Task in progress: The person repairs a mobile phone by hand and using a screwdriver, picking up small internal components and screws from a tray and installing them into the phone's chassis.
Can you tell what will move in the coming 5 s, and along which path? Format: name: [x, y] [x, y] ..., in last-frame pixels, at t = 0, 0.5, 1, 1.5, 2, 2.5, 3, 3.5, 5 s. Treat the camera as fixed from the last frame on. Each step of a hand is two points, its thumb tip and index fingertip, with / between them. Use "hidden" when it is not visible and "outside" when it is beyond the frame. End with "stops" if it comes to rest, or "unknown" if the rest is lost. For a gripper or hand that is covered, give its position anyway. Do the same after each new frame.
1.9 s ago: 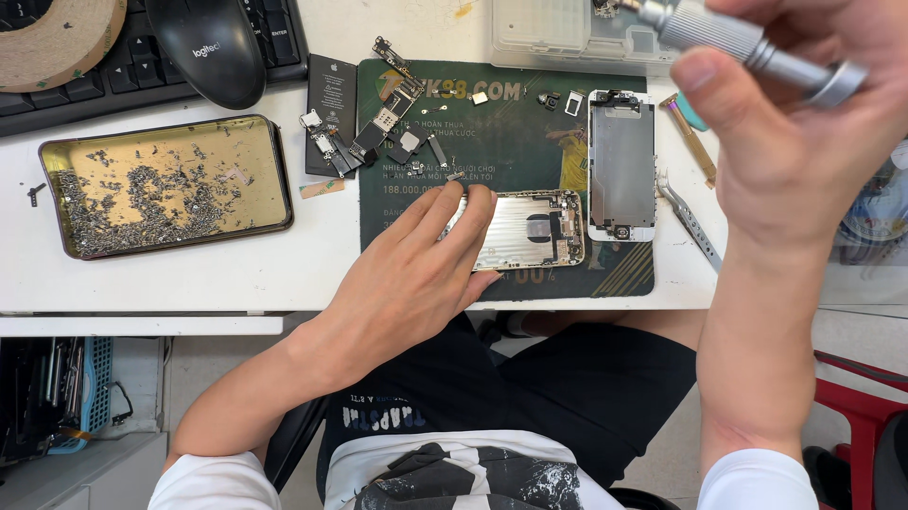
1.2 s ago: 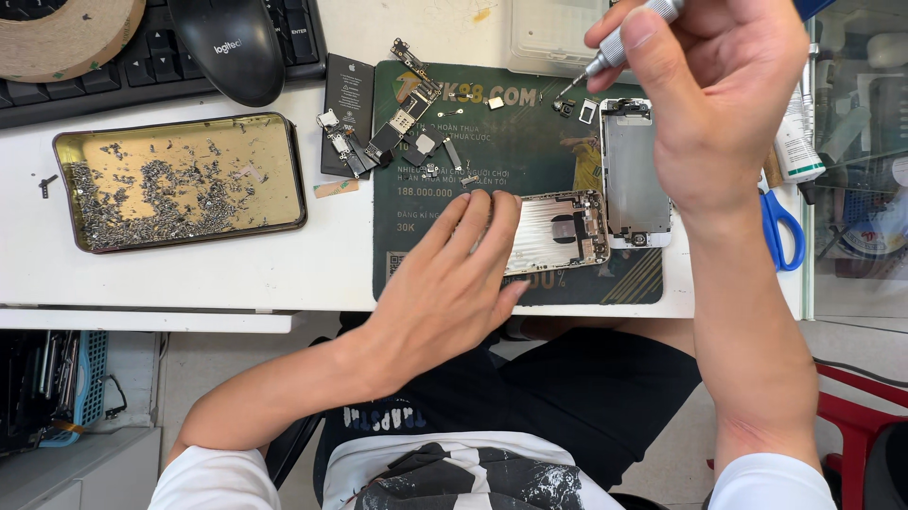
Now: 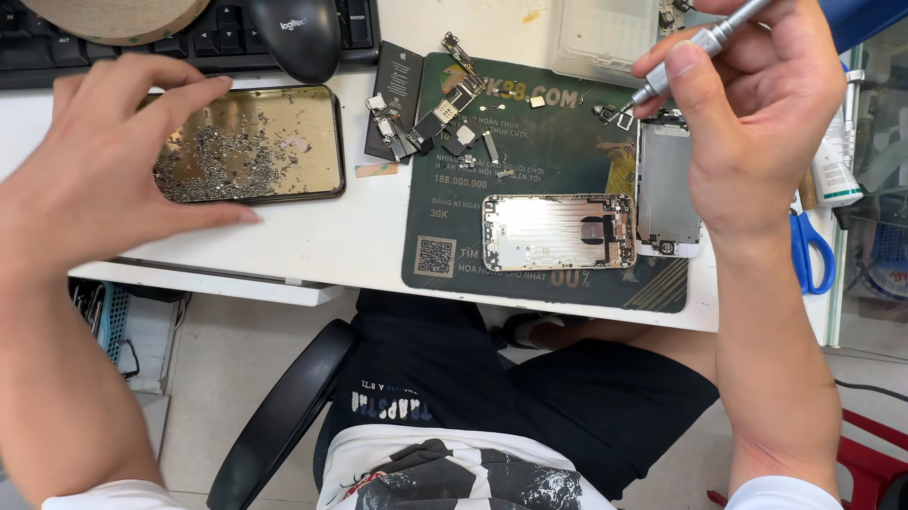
silver precision screwdriver: [695, 51] [697, 54] [780, 37] [756, 88] [759, 105] [688, 160] [627, 208] [642, 208] [615, 199]
gold metal tray of screws: [220, 144] [240, 178] [474, 110] [576, 167] [574, 153] [569, 147] [570, 146] [571, 149] [576, 160]
left hand: [251, 225]/[230, 87] [261, 244]/[243, 108] [458, 199]/[478, 37] [549, 241]/[612, 73] [556, 237]/[565, 93] [553, 227]/[552, 96] [556, 226]/[549, 98] [549, 231]/[544, 106] [562, 244]/[553, 85]
right hand: [672, 45]/[701, 26] [677, 43]/[708, 29] outside/[788, 23] [767, 66]/outside [736, 114]/outside [832, 150]/[797, 165] [570, 185]/[558, 173] [647, 160]/[578, 162] [628, 169]/[557, 159]

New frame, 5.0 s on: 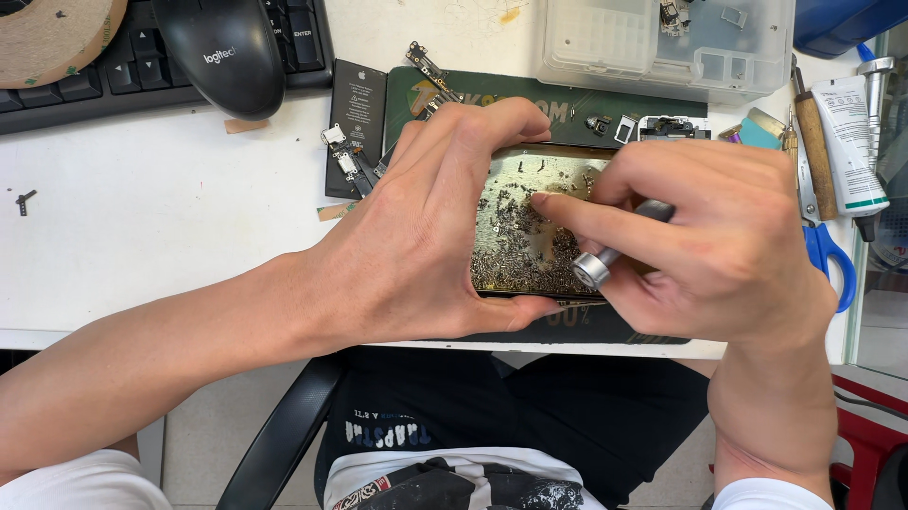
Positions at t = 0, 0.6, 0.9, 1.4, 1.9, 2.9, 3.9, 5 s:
silver precision screwdriver: [613, 252] [604, 256] [593, 240] [591, 243] [590, 241] [657, 244] [621, 243] [610, 250]
left hand: [553, 300]/[533, 129] [549, 301]/[529, 145] [548, 301]/[529, 145] [550, 299]/[531, 139] [546, 297]/[526, 148] stops
right hand: [626, 214]/[543, 207] [606, 207]/[528, 210] [605, 204]/[526, 197] [610, 211]/[525, 200] [609, 211]/[521, 197] [664, 208]/[580, 194] [640, 216]/[554, 199] [628, 219]/[544, 209]

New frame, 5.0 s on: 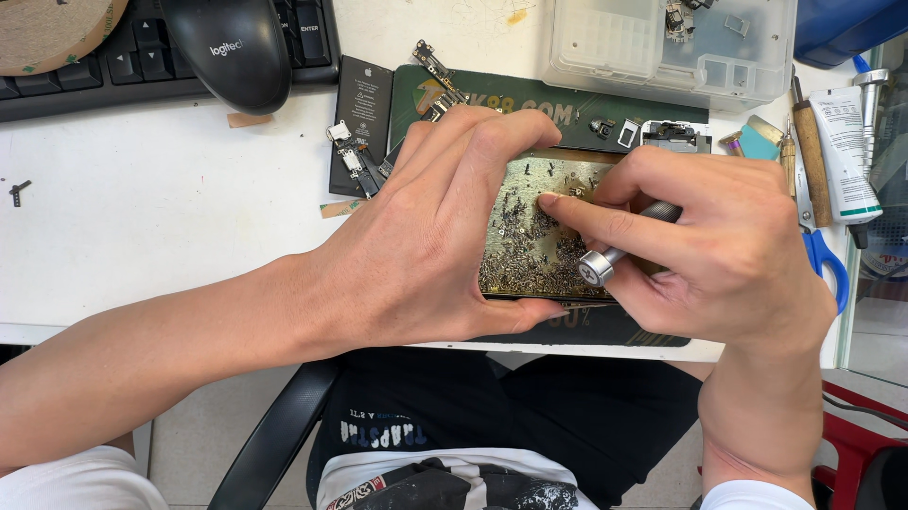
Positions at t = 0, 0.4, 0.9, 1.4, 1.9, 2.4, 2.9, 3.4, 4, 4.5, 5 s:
silver precision screwdriver: [616, 252] [632, 245] [618, 264] [625, 258] [819, 233] [718, 175] [675, 174] [686, 189] [689, 181] [661, 173] [695, 163]
right hand: [633, 222]/[551, 210] [654, 219]/[574, 198] [635, 233]/[549, 221] [644, 221]/[556, 208] outside/[810, 130] [624, 185]/[843, 58] [601, 182]/[742, 130] [612, 191]/[753, 138] [622, 187]/[720, 119] [606, 186]/[724, 129] [639, 170]/[762, 103]

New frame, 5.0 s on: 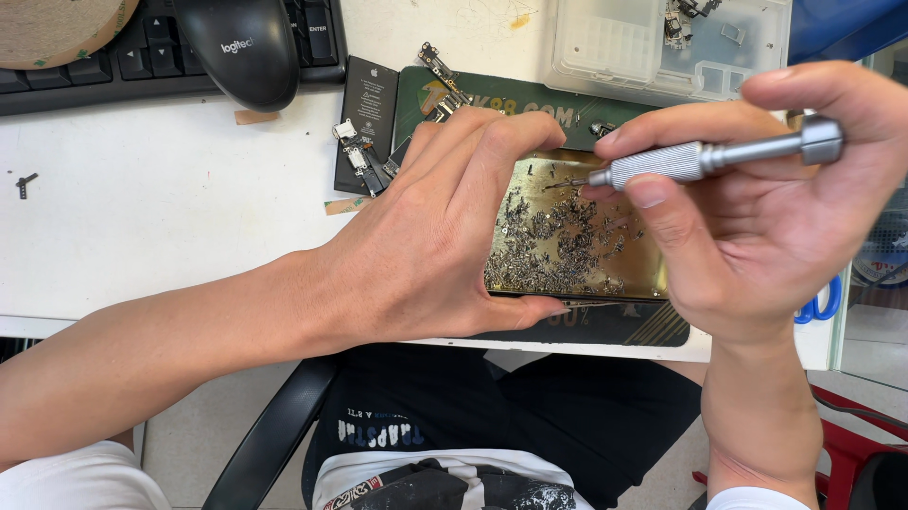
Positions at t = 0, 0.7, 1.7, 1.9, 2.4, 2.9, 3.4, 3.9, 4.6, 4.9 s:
silver precision screwdriver: [692, 160] [748, 156] [688, 180] [734, 170] [697, 175] [699, 182] [688, 180] [688, 182] [693, 182] [710, 179]
gold metal tray of screws: [565, 224] [461, 238] [481, 281] [346, 276] [128, 248] [127, 230] stops
left hand: [554, 306]/[544, 147] [464, 316]/[412, 160] [483, 370]/[432, 184] [348, 362]/[295, 186] [152, 316]/[67, 183] unknown
right hand: [638, 167]/[756, 102] [720, 163]/[808, 68] [653, 184]/[735, 114] [688, 177]/[732, 111] [664, 184]/[743, 125] [668, 186]/[740, 138] [659, 180]/[724, 137] [654, 183]/[721, 139] [659, 182]/[725, 140] [675, 175]/[751, 141]

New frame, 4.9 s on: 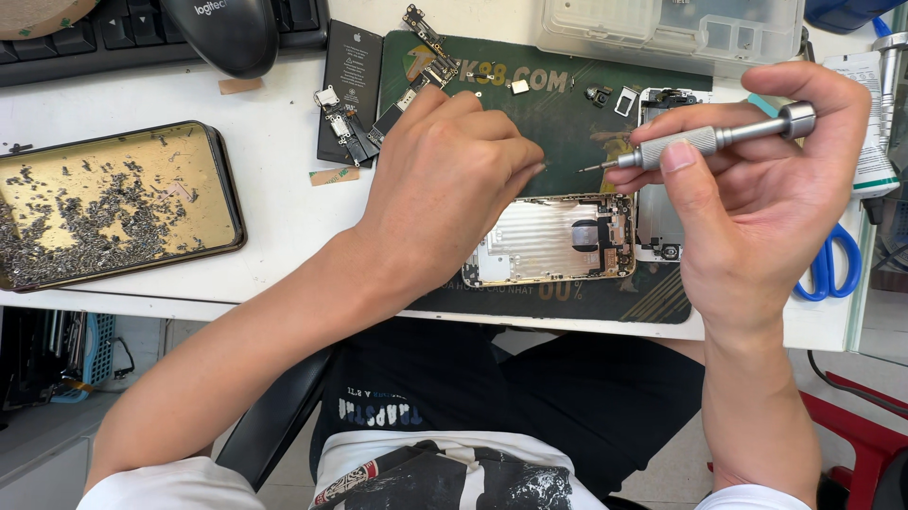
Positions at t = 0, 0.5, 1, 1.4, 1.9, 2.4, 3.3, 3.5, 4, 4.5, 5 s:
silver precision screwdriver: [701, 142] [708, 149] [706, 142] [715, 142] [766, 127] [816, 123] [498, 276] [499, 277] [500, 273] [517, 284] [525, 288]
gold metal tray of screws: [113, 205] [113, 205] [113, 205] [120, 215] [313, 265] [386, 245] stops
open phone chassis: [550, 241] [550, 241] [550, 241] [550, 241] [550, 241] [583, 240] stops
white-framed phone screen: [664, 191] [664, 191] [664, 191] [664, 191] [664, 191] [678, 168] [658, 146] stops
left hand: [534, 159]/[524, 170] [162, 182]/[162, 183] [168, 298]/[77, 133] [151, 281]/[88, 133] [340, 336]/[309, 202] [402, 306]/[379, 175] [343, 312]/[304, 178] [331, 296]/[343, 260] [340, 264]/[376, 281] [385, 274]/[371, 307] [381, 263]/[399, 291]
right hand: [663, 139]/[744, 97] [673, 146]/[753, 104] [677, 134]/[752, 100] [682, 134]/[763, 98] [739, 120]/[822, 78] [815, 121]/[799, 120] [479, 283]/[524, 259] [480, 282]/[522, 254] [481, 280]/[521, 248] [497, 290]/[545, 265] [507, 295]/[558, 270]

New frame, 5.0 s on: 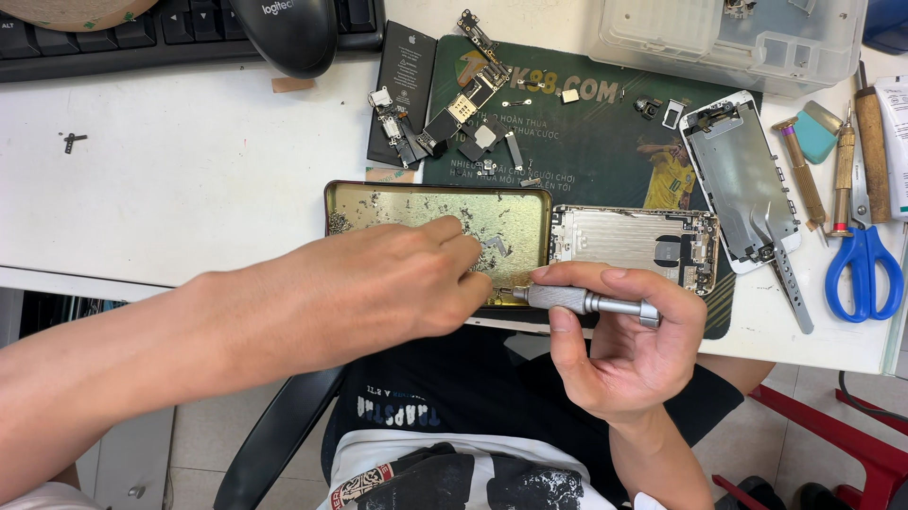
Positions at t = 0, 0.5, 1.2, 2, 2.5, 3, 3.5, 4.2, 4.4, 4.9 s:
silver precision screwdriver: [576, 299] [669, 297] [760, 189] [753, 179] [773, 178] [776, 189] [781, 193] stops
left hand: [425, 266]/[442, 295] [400, 236]/[413, 280] [562, 136]/[565, 123] [602, 198]/[613, 152] [598, 160]/[583, 148] [580, 136]/[579, 132] [612, 233]/[590, 177] [606, 224]/[587, 151] [590, 197]/[561, 128] [566, 203]/[543, 126]
right hand: [555, 305]/[613, 282] [648, 299]/[720, 276] [747, 183]/[819, 169] [735, 175]/[812, 157] [751, 175]/[831, 161] [759, 182]/[834, 175] [764, 186]/[836, 180] stops

